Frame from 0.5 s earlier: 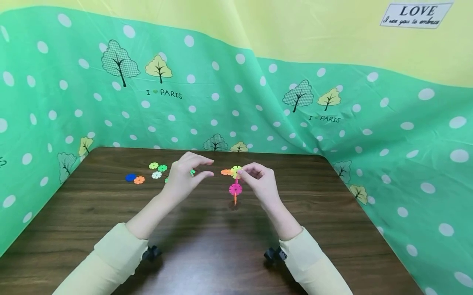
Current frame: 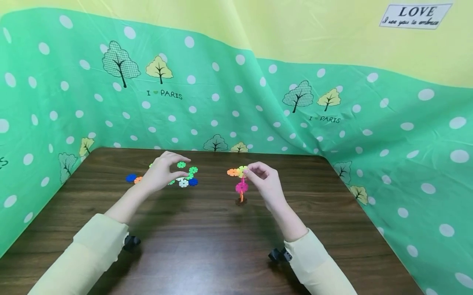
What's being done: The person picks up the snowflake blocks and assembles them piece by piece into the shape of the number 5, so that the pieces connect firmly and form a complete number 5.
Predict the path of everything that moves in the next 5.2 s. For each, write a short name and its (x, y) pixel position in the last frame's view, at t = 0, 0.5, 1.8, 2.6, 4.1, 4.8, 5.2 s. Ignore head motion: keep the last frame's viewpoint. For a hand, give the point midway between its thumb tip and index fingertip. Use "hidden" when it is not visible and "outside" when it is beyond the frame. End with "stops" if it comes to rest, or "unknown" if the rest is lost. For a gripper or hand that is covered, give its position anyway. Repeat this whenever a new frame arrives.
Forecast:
green snowflake block: (171, 182) (171, 182) (168, 175) (185, 166) (217, 170) (216, 173) (223, 177)
left hand: (195, 169) (182, 177) (177, 177) (191, 166) (223, 172) (224, 176) (227, 178)
right hand: (251, 172) (252, 170) (245, 173) (245, 172) (237, 174) (235, 177) (234, 179)

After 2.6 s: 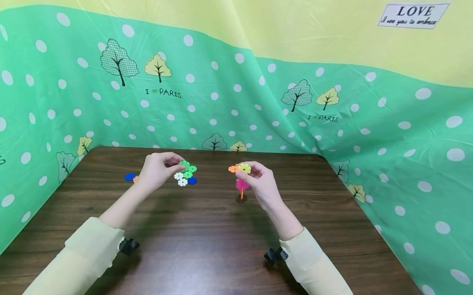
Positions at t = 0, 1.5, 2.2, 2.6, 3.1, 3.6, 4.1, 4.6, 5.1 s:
multicolored snowflake block assembly: (242, 184) (233, 186) (232, 189) (236, 192) (243, 194) (247, 192) (252, 191) stops
orange snowflake block: (234, 169) (226, 171) (225, 175) (232, 178) (238, 178) (243, 177) (247, 174) stops
green snowflake block: (184, 165) (216, 169) (216, 172) (222, 176) (228, 176) (232, 175) (237, 173) stops
left hand: (190, 165) (222, 171) (223, 174) (226, 177) (217, 171) (189, 165) (161, 170) (147, 178) (145, 179)
right hand: (244, 171) (236, 173) (234, 176) (233, 178) (236, 178) (241, 176) (246, 176) stops

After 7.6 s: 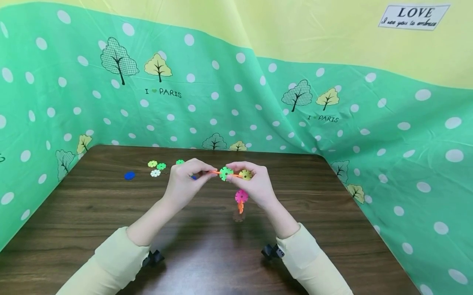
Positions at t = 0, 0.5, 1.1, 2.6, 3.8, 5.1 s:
multicolored snowflake block assembly: (242, 195) (243, 197) (247, 195) (254, 194) (250, 194) (244, 196)
orange snowflake block: (236, 176) (238, 180) (244, 177) (248, 177) hidden hidden
green snowflake block: (225, 174) (228, 177) (233, 174) (240, 174) (243, 176) (236, 176)
orange snowflake block: (216, 172) (219, 176) (223, 173) (230, 176) (233, 176) (226, 176)
white snowflake block: hidden hidden hidden (183, 184) (186, 174) (214, 171)
left hand: (223, 175) (226, 177) (224, 173) (188, 185) (192, 174) (222, 170)
right hand: (234, 173) (234, 175) (239, 173) (244, 176) (244, 179) (235, 179)

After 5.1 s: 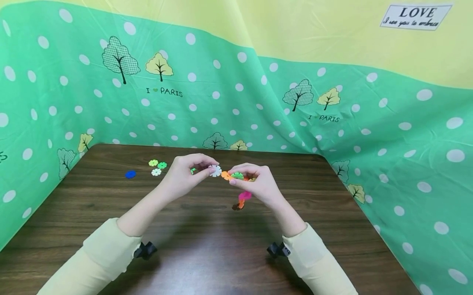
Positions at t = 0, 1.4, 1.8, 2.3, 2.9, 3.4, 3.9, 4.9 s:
multicolored snowflake block assembly: (245, 195) (241, 197) (225, 201) (226, 203) (228, 203) stops
green snowflake block: (237, 175) (238, 176) (229, 188) (234, 190) (238, 190) stops
orange snowflake block: (227, 175) (230, 175) (228, 182) (234, 183) (239, 183) stops
white snowflake block: (215, 170) (222, 169) (226, 174) (234, 175) (239, 176) stops
white snowflake block: (177, 178) (177, 178) (177, 178) (177, 178) (177, 178) (179, 178) (178, 177) (183, 165)
left hand: (223, 169) (229, 168) (232, 173) (223, 163) (188, 165) (186, 175) (185, 177) (193, 164)
right hand: (236, 179) (238, 177) (238, 177) (243, 176) (249, 176) stops

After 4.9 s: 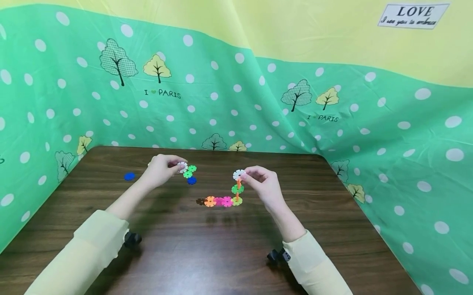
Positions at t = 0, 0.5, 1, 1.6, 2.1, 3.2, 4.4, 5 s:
multicolored snowflake block assembly: (228, 201) (226, 200) (221, 196) (221, 190) (220, 192) (230, 207) stops
green snowflake block: (237, 188) (235, 189) (231, 187) (230, 185) (227, 186) (239, 191) stops
white snowflake block: (239, 175) (237, 175) (234, 175) (230, 177) (229, 178) (239, 176) stops
white snowflake block: (182, 167) (200, 170) (216, 173) (219, 177) (219, 178) (230, 178) stops
left hand: (192, 166) (209, 168) (224, 171) (227, 175) (227, 177) (198, 175) (199, 184) (198, 175)
right hand: (248, 176) (248, 176) (243, 176) (239, 179) (237, 181) (247, 176) stops

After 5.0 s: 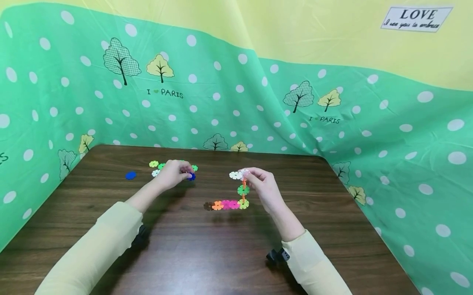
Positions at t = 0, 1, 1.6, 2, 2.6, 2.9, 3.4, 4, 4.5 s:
white snowflake block: (242, 174) (242, 176) (241, 176) (241, 177) (240, 177) (241, 179) (241, 178) (247, 179) (253, 177)
white snowflake block: (234, 175) (232, 177) (230, 177) (231, 177) (230, 179) (230, 180) (231, 179) (238, 179) (245, 178)
blue snowflake block: (191, 176) (210, 172) (220, 175) (220, 175) (221, 176) (222, 178) (223, 177) (228, 179) (236, 177)
left hand: (199, 175) (215, 172) (226, 175) (226, 175) (226, 177) (228, 177) (228, 177) (226, 173) (200, 167)
right hand: (248, 174) (243, 179) (241, 178) (242, 178) (241, 179) (241, 181) (239, 180) (239, 179) (246, 178)

